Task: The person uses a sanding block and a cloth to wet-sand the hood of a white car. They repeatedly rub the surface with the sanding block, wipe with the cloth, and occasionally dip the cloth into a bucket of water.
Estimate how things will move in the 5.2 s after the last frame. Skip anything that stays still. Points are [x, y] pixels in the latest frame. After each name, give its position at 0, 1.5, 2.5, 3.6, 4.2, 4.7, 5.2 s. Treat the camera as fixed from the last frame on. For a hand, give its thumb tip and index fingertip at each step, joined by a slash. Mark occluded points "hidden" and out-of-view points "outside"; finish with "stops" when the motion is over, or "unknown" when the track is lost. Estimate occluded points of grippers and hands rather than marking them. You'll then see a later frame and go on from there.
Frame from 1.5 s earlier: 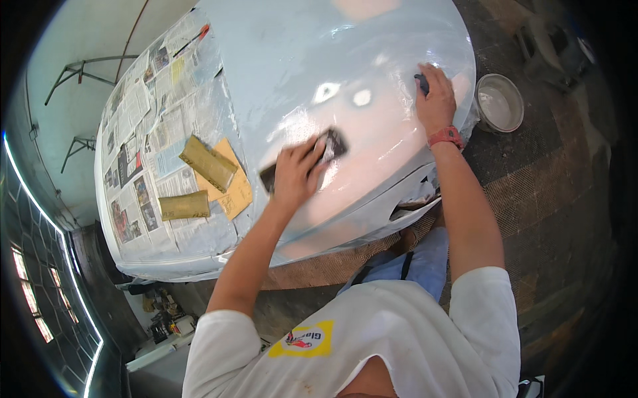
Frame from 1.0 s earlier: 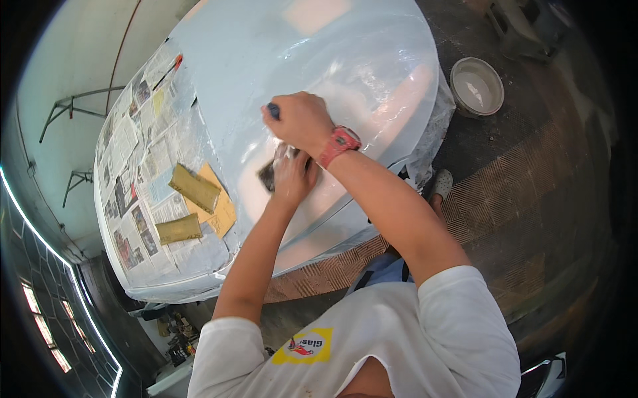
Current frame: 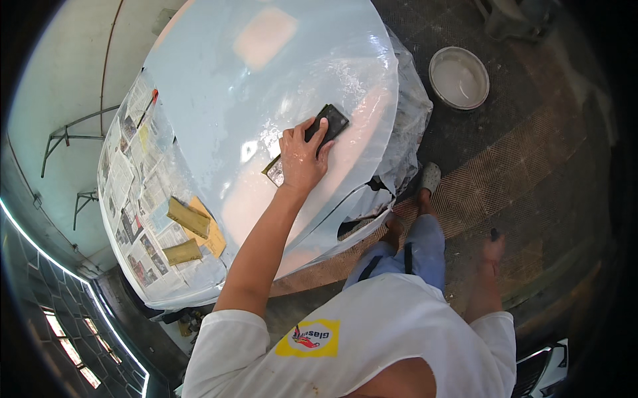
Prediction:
black sanding block with sandpaper: [306, 145] [301, 241] hidden [465, 318] hidden hidden hidden
dark blue cloth: [493, 236] [352, 255] hidden hidden hidden hidden hidden
left hand: [327, 140]/[326, 117] [334, 246]/[330, 236] [290, 242]/[257, 214] [291, 235]/[273, 196] [268, 272]/[246, 240] [294, 264]/[264, 227] [320, 237]/[287, 196]
right hand: [489, 235]/[499, 234] [352, 247]/[316, 223] [527, 283]/[524, 287] [454, 321]/[454, 323] [427, 336]/[430, 341] [429, 340]/[434, 345] [426, 342]/[431, 346]

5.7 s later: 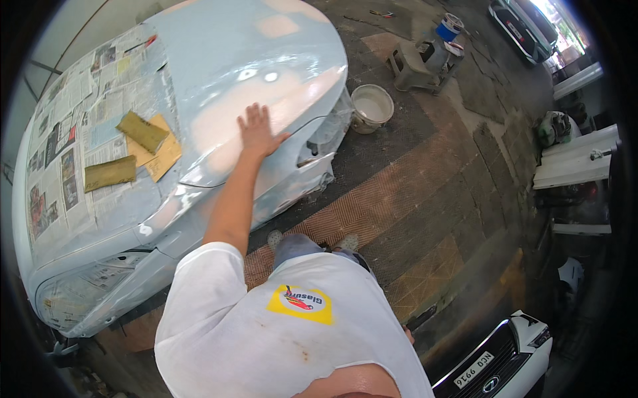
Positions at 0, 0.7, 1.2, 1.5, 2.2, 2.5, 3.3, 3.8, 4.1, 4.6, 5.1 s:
black sanding block with sandpaper: [421, 319] [333, 107] [237, 104] [232, 116] hidden hidden [259, 87] [256, 91] [256, 98] [258, 104] [298, 86]
dark blue cloth: hidden [372, 139] [434, 142] [420, 125] [374, 118] [363, 131] [327, 29] [235, 77] [230, 148] [251, 171] [247, 169]
left hand: [292, 135]/[266, 106] [349, 115]/[345, 113] [240, 95]/[224, 115] [232, 106]/[223, 136] [219, 117]/[207, 138] [219, 116]/[207, 140] [268, 78]/[249, 89] [239, 84]/[225, 90] [241, 138]/[220, 147] [253, 154]/[245, 182] [250, 151]/[242, 179]
right hand: [402, 326]/[402, 333] [366, 141]/[371, 115] [432, 126]/[430, 131] [414, 114]/[415, 120] [372, 119]/[373, 115] [360, 124]/[361, 129] [318, 17]/[314, 25] [259, 102]/[240, 86] [271, 100]/[249, 97] [272, 103]/[250, 102] [309, 87]/[289, 91]

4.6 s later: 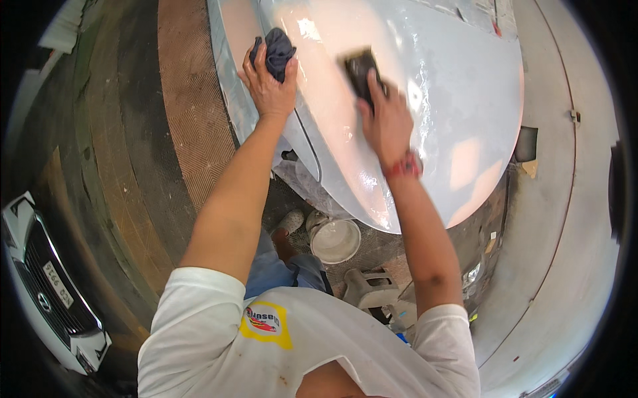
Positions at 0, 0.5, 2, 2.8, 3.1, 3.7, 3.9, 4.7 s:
black sanding block with sandpaper: [368, 88] [378, 151] [376, 140] [363, 109] [360, 90] [388, 163] [383, 122] [381, 127]
right hand: [364, 108]/[374, 77] [373, 166]/[374, 134] [373, 155]/[373, 122] [359, 116]/[357, 80] [356, 105]/[356, 70] [384, 179]/[385, 150] [381, 150]/[383, 116] [381, 154]/[380, 120]

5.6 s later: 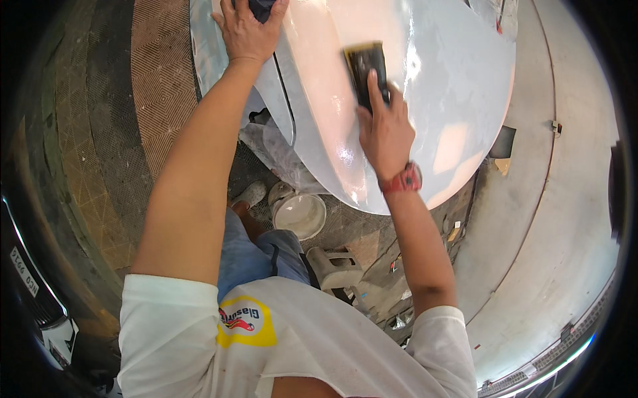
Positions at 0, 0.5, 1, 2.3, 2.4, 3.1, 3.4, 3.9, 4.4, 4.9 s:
black sanding block with sandpaper: [372, 88] [372, 49] [355, 43] [393, 76] [385, 69] [352, 17] outside [342, 4] [345, 54] [331, 22]
dark blue cloth: [260, 7] [264, 6] [261, 6] [260, 0] outside outside [263, 2] [264, 7] [258, 6] [93, 69]
left hand: [280, 1]/outside [282, 1]/outside [283, 2]/outside [284, 5]/outside [284, 5]/outside [291, 10]/outside [287, 16]/outside [287, 21]/outside [272, 17]/outside [87, 53]/[94, 62]
right hand: [362, 119]/[372, 79] [361, 66]/[369, 28] [345, 53]/[353, 14] [386, 101]/[394, 65] [377, 96]/[385, 58] [350, 37]/outside [338, 9]/outside [340, 26]/outside [350, 80]/[349, 37] [329, 34]/outside

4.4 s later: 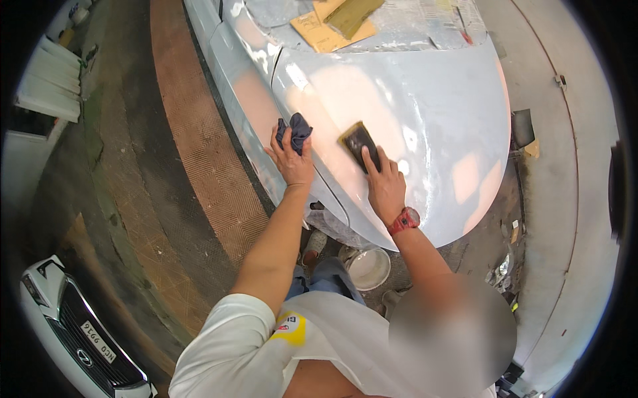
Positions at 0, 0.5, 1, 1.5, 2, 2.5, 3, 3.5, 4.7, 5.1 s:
black sanding block with sandpaper: [365, 153] [348, 131] [320, 102] [320, 97] [301, 88] [381, 163] [370, 176] [367, 180] [400, 218] [389, 216]
dark blue cloth: [295, 132] [172, 186] [186, 116] [377, 197] [341, 218] [273, 294] [331, 222] hidden hidden hidden
left hand: [308, 138]/[288, 126] [164, 175]/[169, 179] [184, 110]/[188, 110] [300, 127]/[336, 105] [284, 100]/[316, 106] [369, 175]/[391, 186] [359, 186]/[377, 199] [358, 188]/[376, 204] [393, 230]/[407, 239] [379, 221]/[394, 235]
right hand: [374, 170]/[363, 141] [349, 140]/[338, 112] [302, 110]/[310, 87] [400, 192]/[390, 182] [353, 219]/[350, 221] [288, 296]/[289, 294] [338, 209]/[342, 216] [307, 179]/[316, 185] [306, 174]/[314, 180] [310, 177]/[317, 183]

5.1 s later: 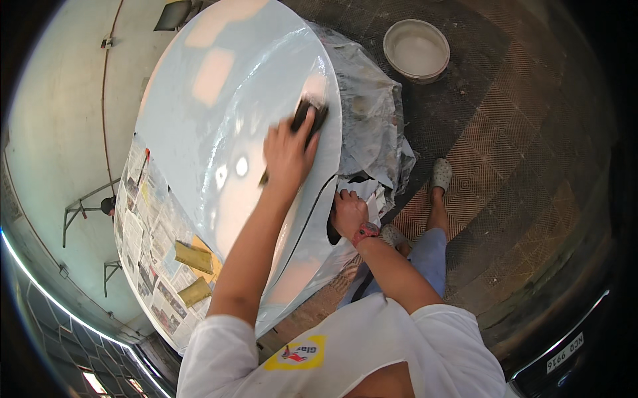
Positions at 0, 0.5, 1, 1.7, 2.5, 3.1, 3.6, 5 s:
black sanding block with sandpaper: [295, 139] [286, 182] [271, 247] [265, 192] [283, 175] [294, 164] [298, 155] [286, 169]
left hand: [314, 139]/[312, 113] [305, 180]/[308, 154] [287, 243]/[284, 226] [281, 193]/[274, 172] [301, 167]/[296, 141] [310, 152]/[310, 126] [314, 145]/[313, 118] [304, 171]/[302, 145]

